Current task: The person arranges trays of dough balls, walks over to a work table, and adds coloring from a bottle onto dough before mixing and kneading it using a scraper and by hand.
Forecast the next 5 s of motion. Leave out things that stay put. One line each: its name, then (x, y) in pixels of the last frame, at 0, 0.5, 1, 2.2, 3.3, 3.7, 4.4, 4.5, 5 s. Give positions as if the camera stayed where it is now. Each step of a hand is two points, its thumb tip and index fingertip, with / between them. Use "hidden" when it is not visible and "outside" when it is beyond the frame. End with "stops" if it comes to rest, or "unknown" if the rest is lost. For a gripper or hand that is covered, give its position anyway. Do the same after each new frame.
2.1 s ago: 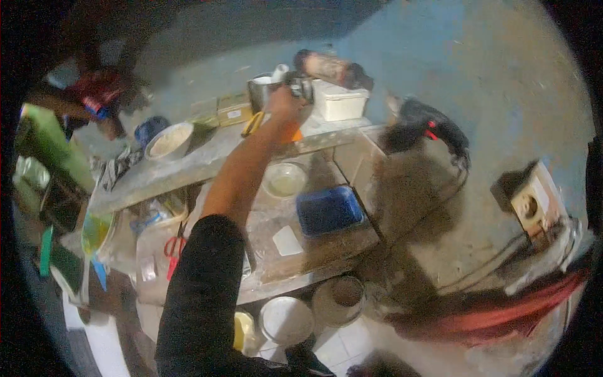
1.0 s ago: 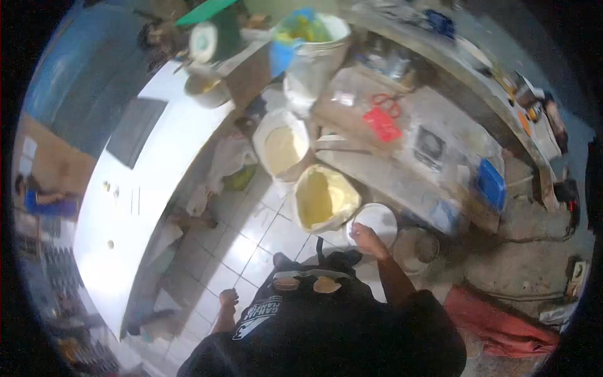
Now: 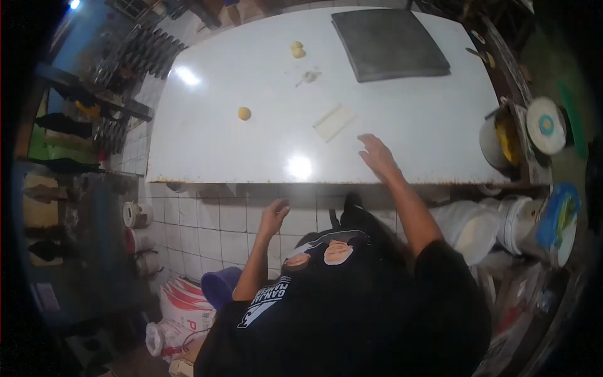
white plastic dough scraper: (334, 123) (325, 127) (310, 76) (308, 81) (324, 78) (315, 75) (306, 75) (306, 81) (311, 77)
deep yellow dough ball: (244, 113) (244, 113) (246, 112) (250, 114) (285, 92) stops
soft dough lump with green coloring: (310, 76) (310, 76) (310, 76) (305, 74) (306, 76) (301, 77) stops
left hand: (287, 206)/(284, 200) (244, 133)/(236, 126) (247, 109)/(240, 103) (253, 113)/(244, 103) (286, 94)/(281, 81) (282, 94)/(277, 82) (275, 103)/(267, 90) stops
right hand: (363, 154)/(360, 136) (330, 129)/(324, 115) (308, 74)/(314, 71) (307, 78)/(312, 77) (317, 73)/(323, 71) (310, 74)/(313, 73) (304, 73)/(309, 73) (303, 79)/(308, 79) (308, 76)/(315, 76)

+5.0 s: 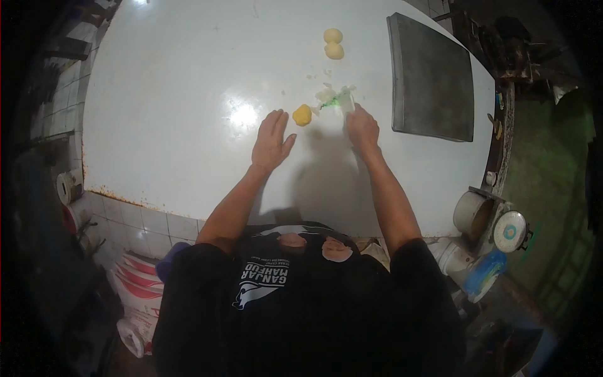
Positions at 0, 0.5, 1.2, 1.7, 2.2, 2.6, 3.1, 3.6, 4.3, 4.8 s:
white plastic dough scraper: (348, 106) (341, 101) (350, 101) (352, 103) (353, 101) (373, 96) (330, 100) (337, 106) (329, 94) (324, 114)
deep yellow dough ball: (301, 115) (301, 115) (301, 115) (301, 115) (301, 115) (301, 115) (304, 114) (284, 128) (286, 122) (285, 122)
left hand: (293, 136)/(286, 113) (294, 134)/(286, 112) (294, 135)/(286, 113) (294, 134)/(286, 112) (295, 134)/(288, 112) (295, 135)/(288, 112) (308, 126)/(304, 101) (287, 137)/(282, 117) (289, 131)/(284, 113) (289, 132)/(284, 113)
right hand: (350, 112)/(355, 111) (349, 109)/(352, 104) (355, 105)/(359, 102) (349, 102)/(354, 101) (359, 104)/(362, 102) (375, 90)/(383, 83) (336, 101)/(335, 96) (340, 113)/(337, 110) (338, 99)/(336, 94) (336, 123)/(333, 119)

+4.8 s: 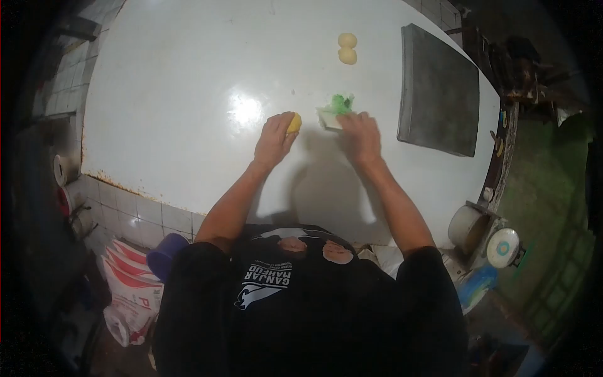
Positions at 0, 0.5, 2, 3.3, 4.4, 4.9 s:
white plastic dough scraper: (333, 119) (348, 115) (358, 117) (344, 100) (348, 115) (338, 117)
soft dough lump with green coloring: (338, 106) (341, 106) (332, 103) (327, 105) stops
right hand: (344, 128)/(342, 124) (345, 124)/(344, 121) (357, 114)/(361, 113) (349, 106)/(353, 105) (346, 117)/(350, 116) (339, 124)/(343, 125)

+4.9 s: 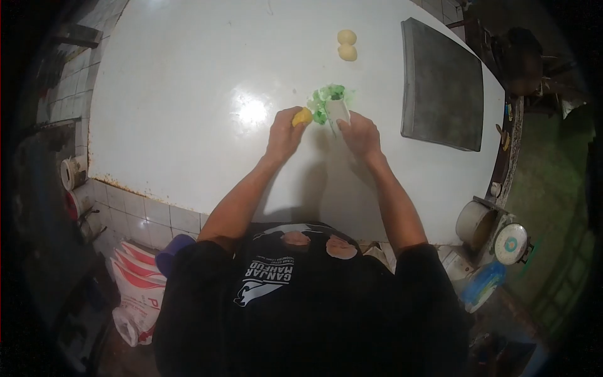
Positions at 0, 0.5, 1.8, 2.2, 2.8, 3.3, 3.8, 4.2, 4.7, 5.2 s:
white plastic dough scraper: (339, 114) (316, 118) (340, 121) (327, 118) (348, 123) (354, 130) (362, 121) (368, 128) stops
deep yellow dough ball: (301, 117) (301, 122) (307, 113) (314, 112) (296, 115) stops
left hand: (305, 124)/(299, 108) (304, 129)/(300, 114) (306, 112)/(306, 107) (315, 113)/(314, 107) (294, 120)/(294, 103) (334, 100)/(337, 100) (318, 96)/(325, 93) (324, 98)/(321, 89) (272, 130)/(265, 114) (272, 129)/(264, 113)
right hand: (340, 121)/(345, 122) (319, 127)/(323, 128) (341, 125)/(346, 123) (326, 125)/(333, 126) (349, 111)/(343, 112) (356, 116)/(345, 116) (366, 112)/(362, 111) (369, 123)/(373, 124) (332, 112)/(329, 102) (341, 96)/(338, 89)

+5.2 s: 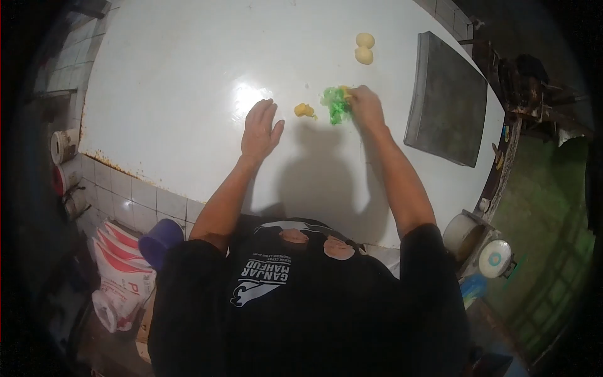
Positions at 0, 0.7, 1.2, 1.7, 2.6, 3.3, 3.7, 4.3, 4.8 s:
soft dough lump with green coloring: (336, 104) (335, 102) (326, 105) (331, 108) (329, 109) (325, 110) (319, 108) (331, 101) (328, 98)
small yellow dough piece: (346, 93) (329, 109) (330, 99) (342, 109) (339, 105) hidden hidden hidden hidden
right hand: (353, 98)/(350, 90) (330, 120)/(331, 109) (332, 106)/(331, 101) (346, 110)/(350, 106) (340, 112)/(342, 105) (334, 110)/(337, 103) (328, 101)/(330, 98) (322, 110)/(323, 106) (321, 100)/(327, 97)

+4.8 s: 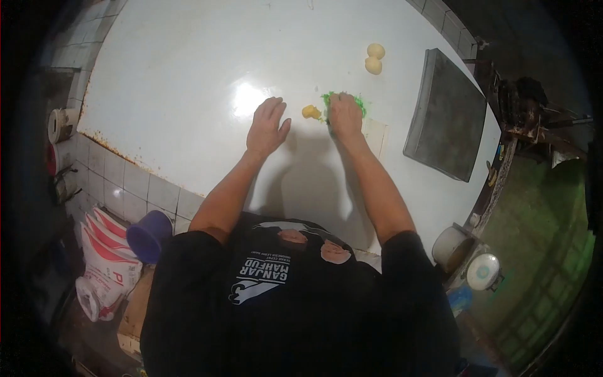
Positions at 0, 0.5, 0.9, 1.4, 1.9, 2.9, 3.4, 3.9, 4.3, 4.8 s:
soft dough lump with green coloring: (341, 102) (343, 111) (339, 109) (344, 109) (341, 104) (330, 106) (327, 104) (337, 105) (346, 109) (346, 111)
right hand: (329, 104)/(335, 102) (355, 113)/(356, 110) (343, 112)/(343, 108) (336, 129)/(340, 127) (335, 117)/(340, 115) (336, 103)/(335, 99) (327, 92)/(329, 91) (332, 111)/(338, 107) (355, 121)/(360, 116) (360, 108)/(363, 103)

